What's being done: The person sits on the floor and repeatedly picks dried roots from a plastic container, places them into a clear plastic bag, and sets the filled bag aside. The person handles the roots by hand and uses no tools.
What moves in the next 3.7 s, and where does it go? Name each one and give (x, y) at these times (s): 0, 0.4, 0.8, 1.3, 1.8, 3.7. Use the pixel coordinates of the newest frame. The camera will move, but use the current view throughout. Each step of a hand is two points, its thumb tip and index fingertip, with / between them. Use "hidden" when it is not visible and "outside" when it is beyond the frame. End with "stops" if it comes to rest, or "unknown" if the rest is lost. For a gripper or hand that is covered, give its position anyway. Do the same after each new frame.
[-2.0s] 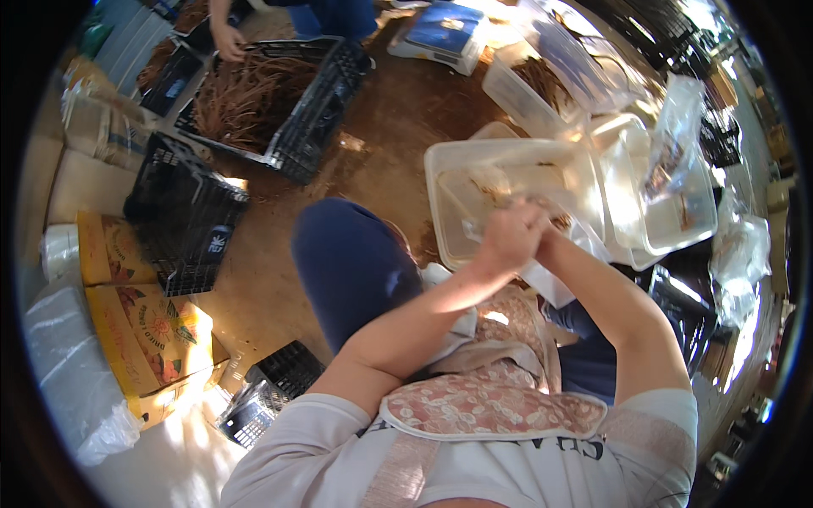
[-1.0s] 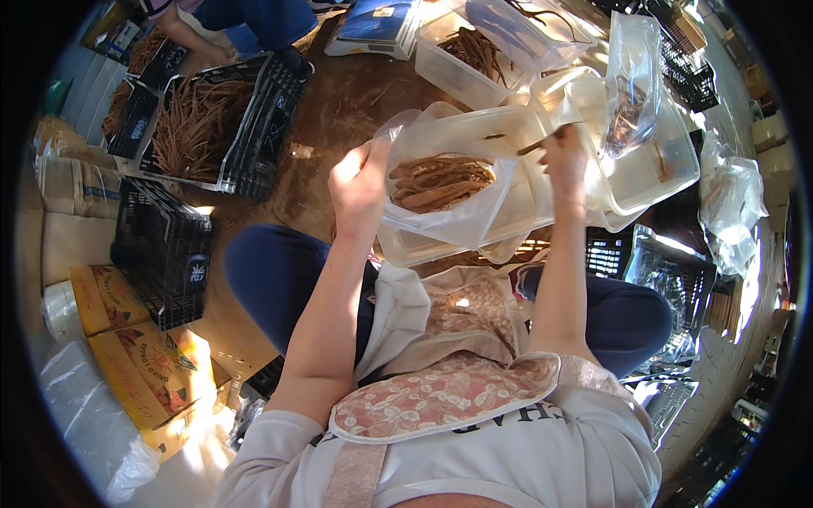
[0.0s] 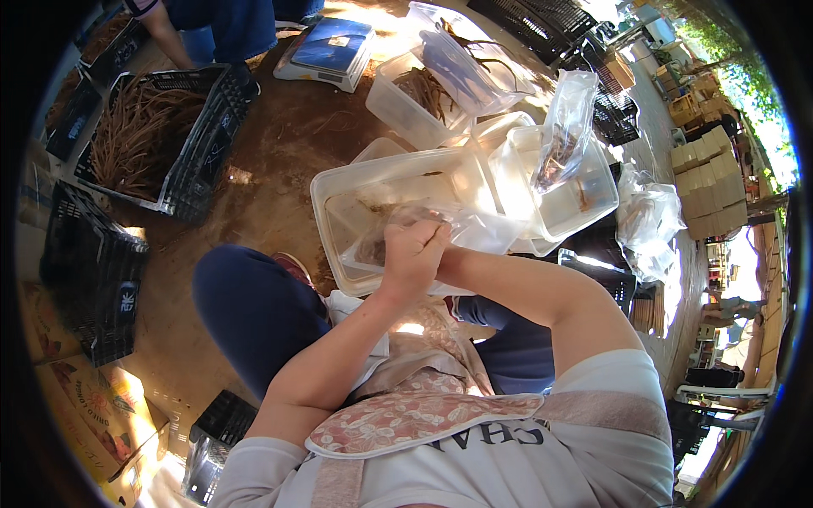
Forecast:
clear plastic bag of dried roots: (426, 239) (421, 234) (512, 263) (581, 281) (655, 203) (630, 206)
translucent white plastic tub: (404, 216) (404, 216) (404, 216) (404, 216) (404, 216) (204, 295)
left hand: (449, 232)/(441, 247) (417, 202)/(416, 220) (491, 118)/(487, 135) outside/(487, 22) (299, 152)/(310, 158) (206, 380)/(205, 377)
right hand: (388, 256)/(379, 240) (383, 245)/(380, 225) (523, 248)/(534, 228) (613, 188)/(602, 177) (711, 166)/(710, 159) (406, 253)/(412, 255)

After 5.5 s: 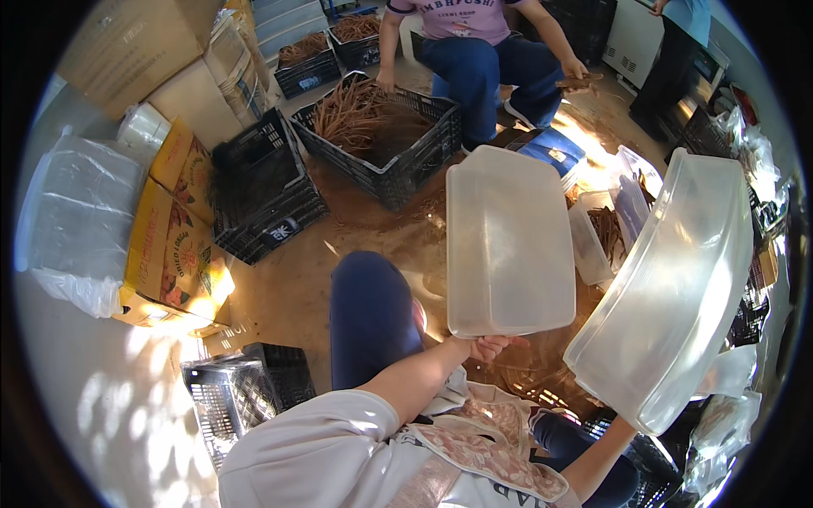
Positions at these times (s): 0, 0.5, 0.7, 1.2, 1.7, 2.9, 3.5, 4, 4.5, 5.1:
translucent white plastic tub: (511, 244) (506, 240) (546, 229) (358, 139) (323, 289) (309, 317) stops
translucent white plastic tub: (667, 292) (636, 290) (643, 292) (704, 248) (448, 190) (321, 274) (295, 269) stops
pale lavender plastic container: (639, 190) (639, 190) (639, 190) (639, 190) (639, 190) (639, 190) (645, 212) (609, 198) (492, 283) (533, 323)
bunch of dried brown roots: hidden hidden hidden hidden hidden hidden hidden (610, 190) (488, 278) (530, 325)
left hand: (509, 324)/(525, 347) (510, 321)/(519, 341) (507, 302)/(507, 311) (308, 196)/(311, 193) (305, 330)/(307, 333) (309, 313)/(328, 335) (304, 316)/(307, 315) (306, 309)/(318, 323) (438, 188)/(448, 184) unknown
right hand: (664, 369)/(656, 361) (656, 357)/(648, 349) (676, 358)/(669, 349) (733, 325)/(724, 327) (483, 252)/(503, 253) (657, 237)/(655, 241) (672, 249)/(665, 245) (648, 282)/(643, 281) (532, 347)/(527, 347) (647, 426)/(645, 413)

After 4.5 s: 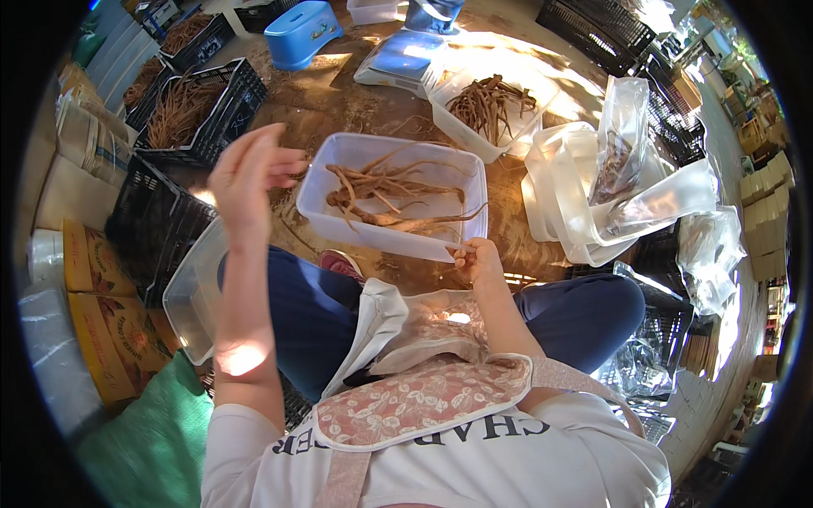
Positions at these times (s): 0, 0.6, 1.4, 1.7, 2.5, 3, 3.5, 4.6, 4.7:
pale lavender plastic container: (394, 197) (459, 220) stops
clear textured plastic bag: hidden hidden (585, 334) (577, 336) (628, 347) (656, 198) (454, 204) (470, 193) (486, 170)
bunch of dried brown roots: (387, 194) (466, 225) stops
right hand: (465, 239)/(461, 241) (625, 271)/(616, 258) (553, 339)/(570, 330) (561, 346)/(566, 345) (635, 368)/(629, 368) (681, 261)/(677, 246) (600, 153)/(621, 104) (542, 176)/(540, 197) (513, 164)/(518, 197)

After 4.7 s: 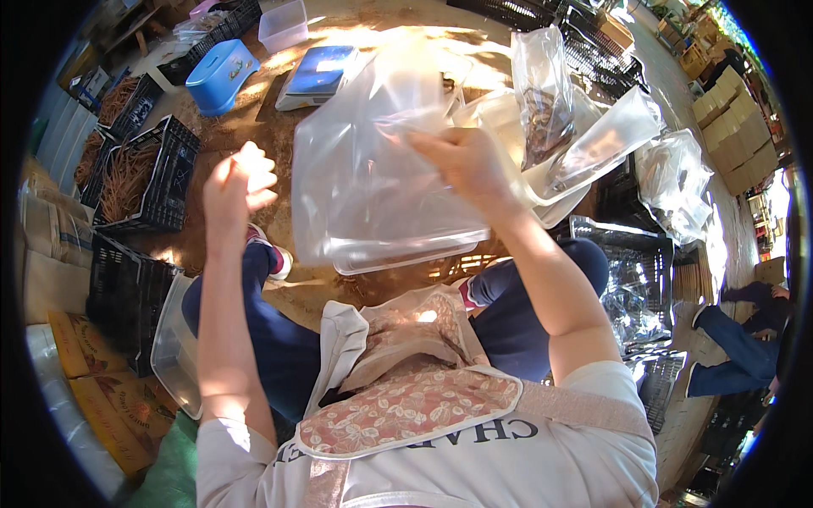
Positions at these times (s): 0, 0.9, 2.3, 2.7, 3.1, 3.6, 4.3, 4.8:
clear textured plastic bag: (387, 165) (377, 215) (264, 201) (258, 201) (245, 201) (236, 203) (243, 205) (243, 209)
bunch of dried brown roots: (429, 224) (429, 224) (404, 231) (419, 236) (382, 214) hidden hidden (418, 236)
left hand: (251, 153)/(260, 157) (320, 228)/(326, 227) (217, 169)/(221, 160) (221, 166)/(223, 160) (208, 170)/(210, 166) (195, 180)/(195, 172) (196, 176)/(198, 168) (207, 182)/(209, 175)
right hand: (409, 152)/(428, 183) (347, 233)/(356, 242) (420, 259)/(402, 234) (427, 245)/(413, 229) (369, 230)/(361, 200) (392, 250)/(369, 221) (398, 263)/(382, 226) (396, 253)/(379, 220)

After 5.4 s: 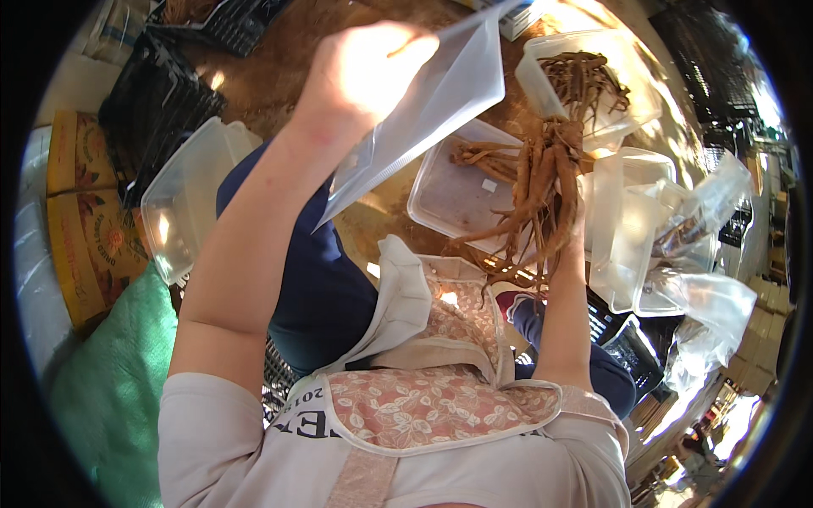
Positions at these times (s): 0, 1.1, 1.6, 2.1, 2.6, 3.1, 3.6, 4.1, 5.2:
clear textured plastic bag: (426, 108) (522, 124) (512, 123) (569, 142) (600, 148) (554, 135) (559, 175) (565, 170) (573, 184)
bunch of dried brown roots: (544, 184) (529, 255) (515, 198) (530, 210) (543, 216) (531, 210) (531, 199) (532, 206) (547, 221)
left hand: (422, 54)/(416, 51) (563, 236)/(578, 214) (525, 276)/(537, 261) (482, 227)/(511, 202) (505, 179)/(481, 163) (506, 189)/(495, 186) (479, 238)/(479, 226) (461, 189)/(475, 149) (537, 218)/(546, 197)
right hand: (562, 172)/(542, 153) (534, 228)/(558, 193) (500, 208)/(503, 193) (542, 198)/(547, 186) (567, 216)/(562, 179) (549, 207)/(538, 192) (542, 186)/(546, 170) (543, 200)/(569, 191) (568, 219)/(583, 206)

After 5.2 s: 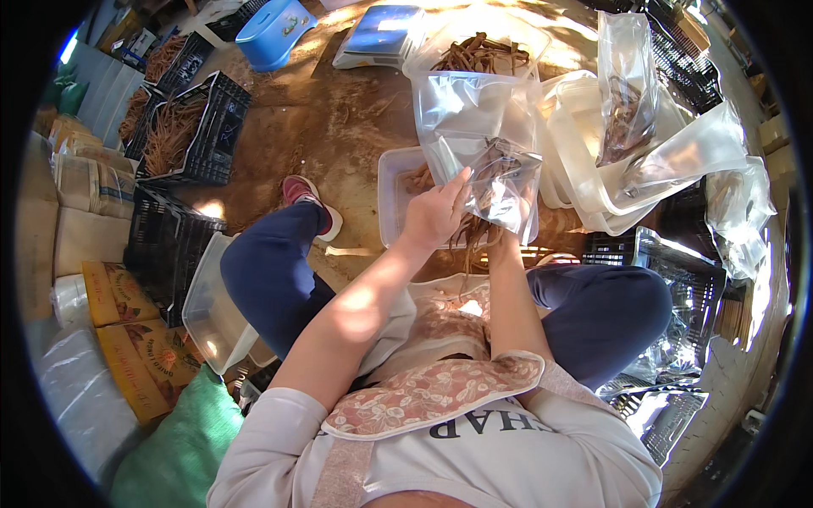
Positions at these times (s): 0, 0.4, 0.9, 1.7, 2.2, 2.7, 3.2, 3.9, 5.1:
clear textured plastic bag: (480, 146) (447, 161) (415, 169) (439, 174) (446, 195) (451, 230) (454, 229) (465, 205) (458, 221)
bunch of dried brown roots: (489, 190) (472, 199) (453, 200) (455, 185) (455, 201) (442, 224) (437, 228) (458, 210) (455, 220)
left hand: (468, 191)/(467, 171) (452, 227)/(451, 201) (439, 233)/(445, 206) (453, 250)/(455, 225) (418, 244)/(412, 219) (457, 271)/(456, 255) (458, 260)/(448, 267) (478, 225)/(467, 242) (472, 221)/(466, 247)
right hand: (502, 178)/(516, 160) (481, 181)/(483, 168) (475, 202)/(457, 190) (460, 184)/(457, 178) (462, 187)/(453, 186) (445, 207)/(437, 206) (423, 239)/(423, 231) (452, 215)/(453, 213) (445, 233)/(443, 224)

